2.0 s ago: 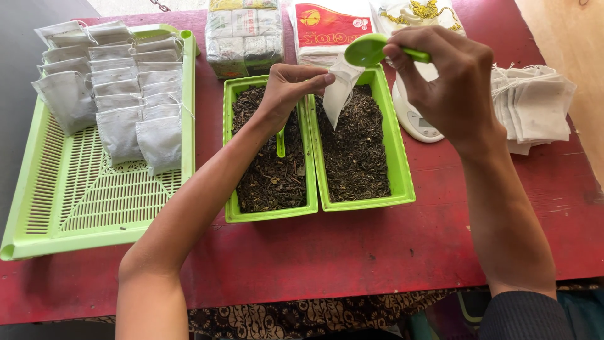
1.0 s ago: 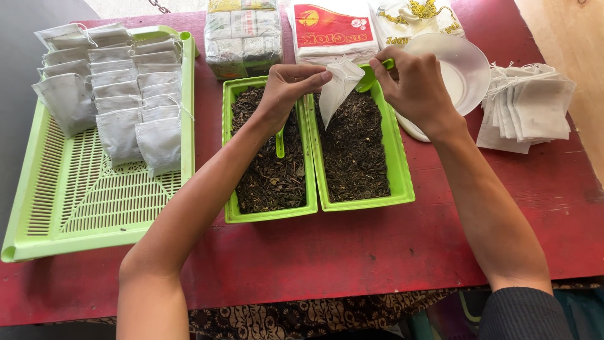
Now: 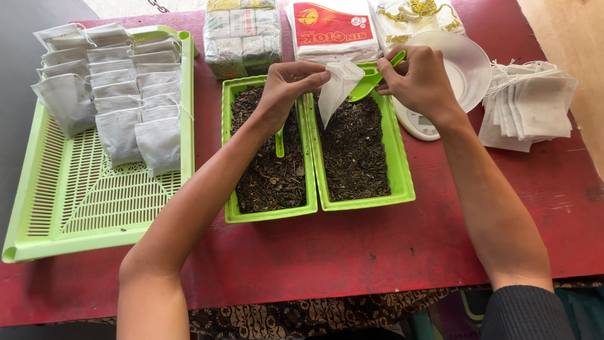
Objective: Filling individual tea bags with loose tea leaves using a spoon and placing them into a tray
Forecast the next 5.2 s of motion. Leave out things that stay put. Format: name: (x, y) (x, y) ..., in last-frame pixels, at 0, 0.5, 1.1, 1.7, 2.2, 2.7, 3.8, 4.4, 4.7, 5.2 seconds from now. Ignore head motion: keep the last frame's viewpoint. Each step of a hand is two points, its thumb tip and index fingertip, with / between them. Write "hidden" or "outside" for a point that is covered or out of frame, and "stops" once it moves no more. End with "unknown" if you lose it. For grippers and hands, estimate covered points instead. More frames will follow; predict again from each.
green plastic spoon: (376, 76) (380, 72) (421, 47) (398, 52) (367, 59) (377, 94) (349, 102) (385, 79) (407, 44) (382, 52)
white drawstring tea bag: (336, 90) (336, 90) (341, 94) (341, 96) (338, 91) (330, 70) (328, 73) (333, 77) (337, 92) (335, 92)
left hand: (329, 77)/(330, 72) (327, 79)/(329, 73) (334, 86)/(333, 80) (336, 89)/(335, 84) (330, 78)/(333, 72) (317, 65)/(320, 57) (318, 64)/(320, 59) (320, 71)/(322, 66) (330, 84)/(330, 79) (330, 78)/(331, 73)
right hand: (376, 63)/(380, 70) (382, 57)/(383, 62) (435, 18)/(439, 23) (405, 23)/(412, 27) (368, 69)/(368, 58) (380, 74)/(376, 73) (351, 90)/(348, 87) (389, 61)/(384, 58) (421, 16)/(421, 18) (386, 47)/(385, 38)

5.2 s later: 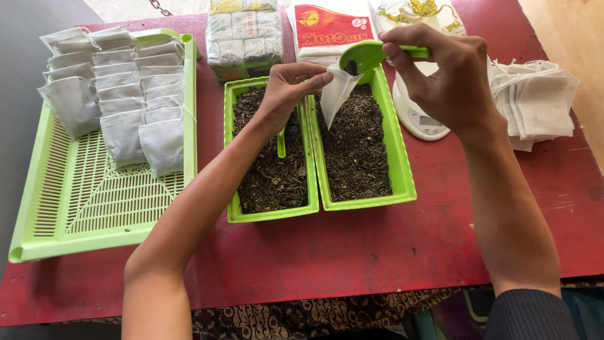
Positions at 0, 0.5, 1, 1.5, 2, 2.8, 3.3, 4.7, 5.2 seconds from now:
green plastic spoon: (381, 52) (404, 44) (397, 98) (382, 107) (389, 96) (391, 50) (387, 46) (387, 69) (367, 80)
white drawstring tea bag: (336, 93) (330, 77) (332, 76) (333, 77) (335, 78) (337, 94) (339, 91) (334, 81) (324, 81)
left hand: (330, 78)/(331, 73) (318, 66)/(320, 61) (319, 66)/(320, 60) (322, 67)/(322, 63) (324, 71)/(327, 65) (331, 83)/(332, 79) (331, 80)/(332, 75) (322, 68)/(318, 65) (314, 70)/(307, 67)
right hand: (386, 47)/(385, 38) (416, 23)/(409, 18) (393, 75)/(390, 70) (381, 87)/(376, 86) (388, 75)/(383, 76) (396, 30)/(398, 31) (390, 39)/(386, 31) (390, 67)/(387, 57) (370, 81)/(370, 72)

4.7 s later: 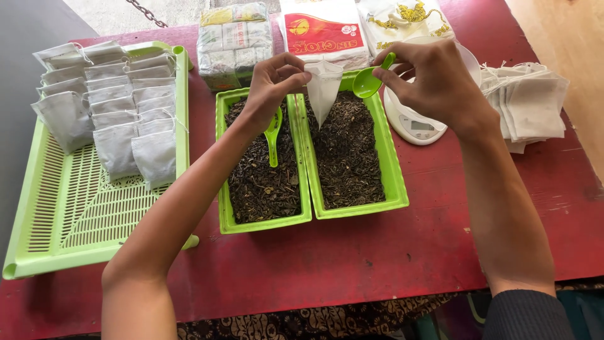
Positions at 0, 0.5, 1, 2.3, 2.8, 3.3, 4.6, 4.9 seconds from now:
green plastic spoon: (376, 76) (357, 87) (355, 93) (368, 55) (353, 62) (366, 77) (362, 86) (361, 81)
right hand: (378, 75)/(375, 65) (359, 89)/(359, 80) (358, 91)/(358, 89) (371, 55)/(374, 46) (360, 70)/(356, 58) (371, 76)/(367, 67) (366, 82)/(365, 80) (363, 81)/(363, 76)

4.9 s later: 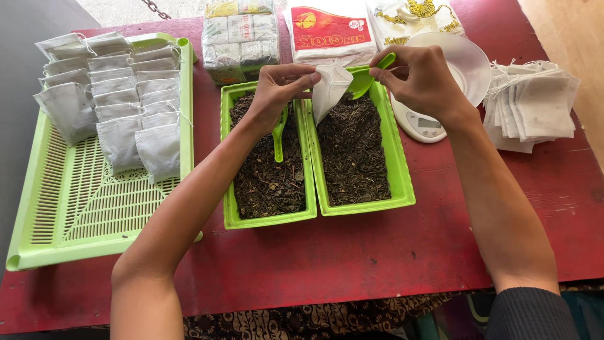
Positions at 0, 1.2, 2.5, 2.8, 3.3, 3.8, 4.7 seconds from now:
green plastic spoon: (369, 76) (361, 81) (386, 44) (380, 114) (365, 136) stops
white drawstring tea bag: (328, 90) (329, 91) (328, 91) (328, 81) (410, 73) (455, 69) (447, 67)
left hand: (318, 79)/(320, 73) (319, 81)/(318, 76) (318, 79)/(319, 74) (315, 65)/(320, 61) (406, 51)/(415, 48) (441, 74)/(441, 69) (430, 67)/(427, 67)
right hand: (372, 77)/(372, 71) (357, 83)/(358, 79) (392, 42)/(392, 29) (384, 105)/(372, 80) (423, 83)/(429, 72) (466, 78)/(469, 75) (470, 75)/(467, 76)

